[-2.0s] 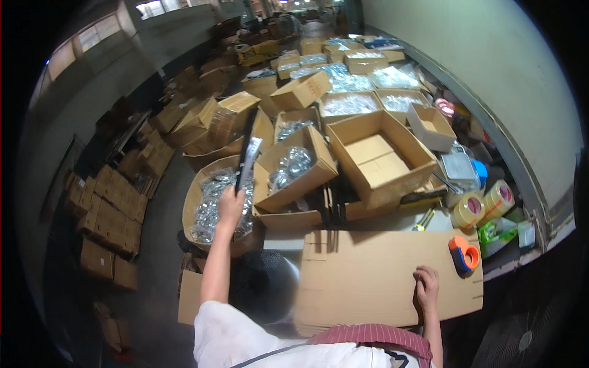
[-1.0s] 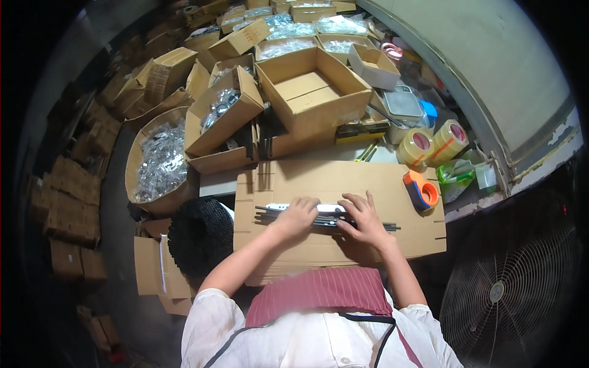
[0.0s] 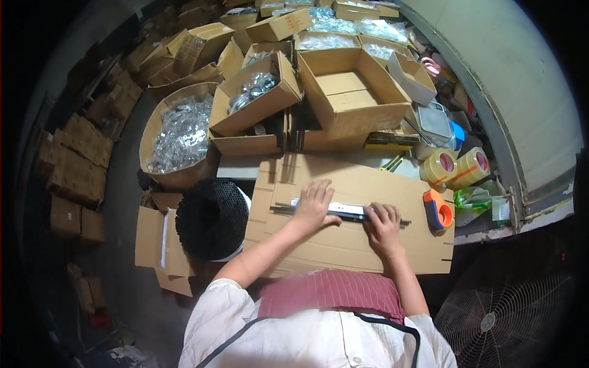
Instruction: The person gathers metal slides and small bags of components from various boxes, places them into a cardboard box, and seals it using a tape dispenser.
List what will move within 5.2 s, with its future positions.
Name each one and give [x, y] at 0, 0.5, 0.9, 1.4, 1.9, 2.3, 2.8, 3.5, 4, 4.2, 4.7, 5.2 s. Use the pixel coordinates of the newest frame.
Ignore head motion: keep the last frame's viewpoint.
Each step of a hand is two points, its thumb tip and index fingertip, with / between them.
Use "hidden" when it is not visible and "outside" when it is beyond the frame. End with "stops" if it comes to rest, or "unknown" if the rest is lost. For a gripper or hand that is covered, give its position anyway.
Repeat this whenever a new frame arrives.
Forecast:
bundle of black rods and white metal slides: [342, 213] [356, 207] [359, 203] [348, 204] [411, 221] stops
cardboard box of bagged hardware: [255, 94] [255, 94] [255, 94] [255, 94] [254, 95] [254, 90] [231, 125] [339, 216] [327, 222] [326, 220] [344, 227] [327, 218]
orange and blue tape dispenser: [438, 211] [438, 211] [438, 211] [438, 211] [438, 211] [438, 211] [440, 196] [451, 156] stops
clear bag of black round parts: hidden hidden hidden hidden hidden hidden hidden [368, 193] [446, 210] [434, 225] [458, 241] [458, 241]
clear bag of black round parts: hidden hidden hidden hidden hidden hidden hidden hidden [325, 238] [325, 238] [325, 238] [470, 207]
left hand: [340, 222]/[331, 191] [316, 203]/[300, 181] [317, 209]/[314, 183] [296, 188]/[289, 172] [264, 93]/[276, 101] [255, 109]/[262, 107] [187, 185]/[196, 168] [271, 263]/[286, 234] [261, 261]/[276, 244] [261, 260]/[275, 237] [280, 267]/[292, 242] [267, 262]/[281, 245]
right hand: [368, 224]/[368, 208] [390, 219]/[406, 202] [394, 226]/[408, 202] [389, 223]/[400, 203] [394, 239]/[413, 222] [428, 258]/[445, 247] [428, 212]/[437, 205] [363, 214]/[348, 190] [441, 210]/[448, 191] [431, 223]/[441, 210] [348, 231]/[362, 217] [484, 202]/[479, 192]

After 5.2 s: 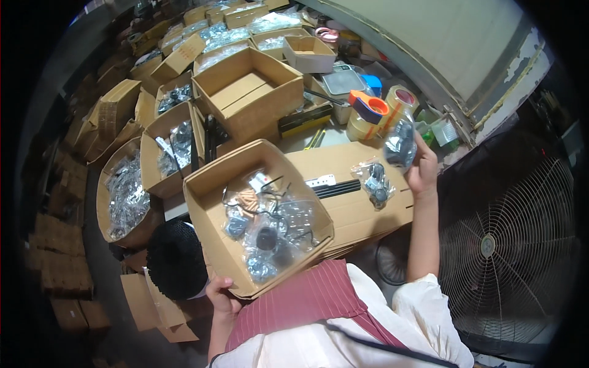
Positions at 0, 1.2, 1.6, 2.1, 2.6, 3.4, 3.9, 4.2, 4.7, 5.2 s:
cardboard box of bagged hardware: [258, 218] [258, 216] [266, 214] [272, 209] [255, 216] [243, 236] [225, 243] [224, 242] [229, 241] [189, 267]
clear bag of black round parts: [399, 143] [400, 177] [368, 179] [369, 185] stops
clear bag of black round parts: [269, 242] [269, 242] [269, 242] [281, 225] [387, 181] stops
small bag of wooden dowels: [247, 200] [247, 200] [247, 200] [247, 200] [247, 200] [247, 200] [247, 200] [247, 200] [215, 233] [254, 219]
left hand: [225, 280]/[233, 259] [226, 281]/[224, 254] [231, 277]/[235, 252] [244, 273]/[242, 243] [226, 282]/[230, 261] [235, 297]/[226, 261] [220, 296]/[217, 264] [220, 293]/[218, 264] [225, 294]/[221, 263] [191, 324]/[188, 301]
right hand: [416, 132]/[406, 125] [360, 163]/[370, 147] [369, 181]/[371, 161] [283, 239]/[279, 210] [383, 175]/[385, 164] [242, 213]/[228, 199] [262, 228]/[254, 213] [278, 245]/[270, 229] [227, 214]/[225, 198] [275, 198]/[272, 181]

